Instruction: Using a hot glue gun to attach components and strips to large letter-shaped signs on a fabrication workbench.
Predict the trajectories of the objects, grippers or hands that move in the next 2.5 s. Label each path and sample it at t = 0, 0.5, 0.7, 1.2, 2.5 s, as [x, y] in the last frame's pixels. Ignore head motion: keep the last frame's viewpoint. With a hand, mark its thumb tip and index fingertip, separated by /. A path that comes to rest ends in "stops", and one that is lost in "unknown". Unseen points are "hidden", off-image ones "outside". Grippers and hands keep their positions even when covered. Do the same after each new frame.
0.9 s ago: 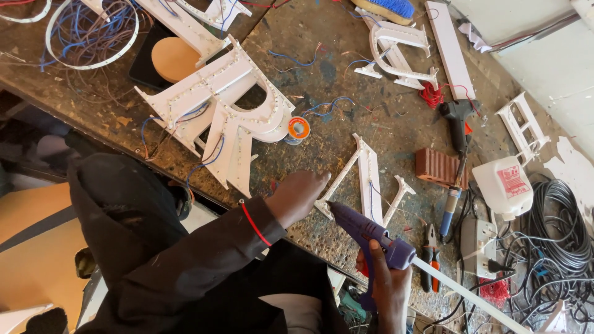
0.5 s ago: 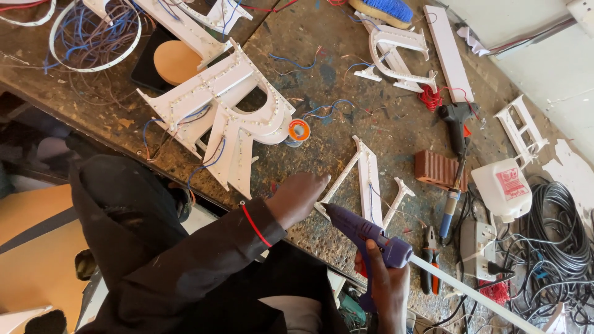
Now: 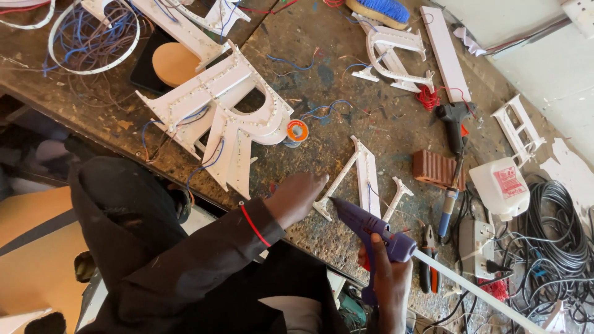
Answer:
purple hot glue gun: [374, 232] [381, 216] [381, 217] [401, 186] [401, 178]
left hand: [304, 197]/[320, 185] [303, 197]/[318, 185] [303, 196]/[319, 186] [310, 188]/[324, 174] [300, 195]/[319, 186]
right hand: [375, 238]/[369, 236] [381, 218]/[374, 221] [381, 219]/[376, 218] [403, 189]/[395, 198] [401, 181]/[395, 189]

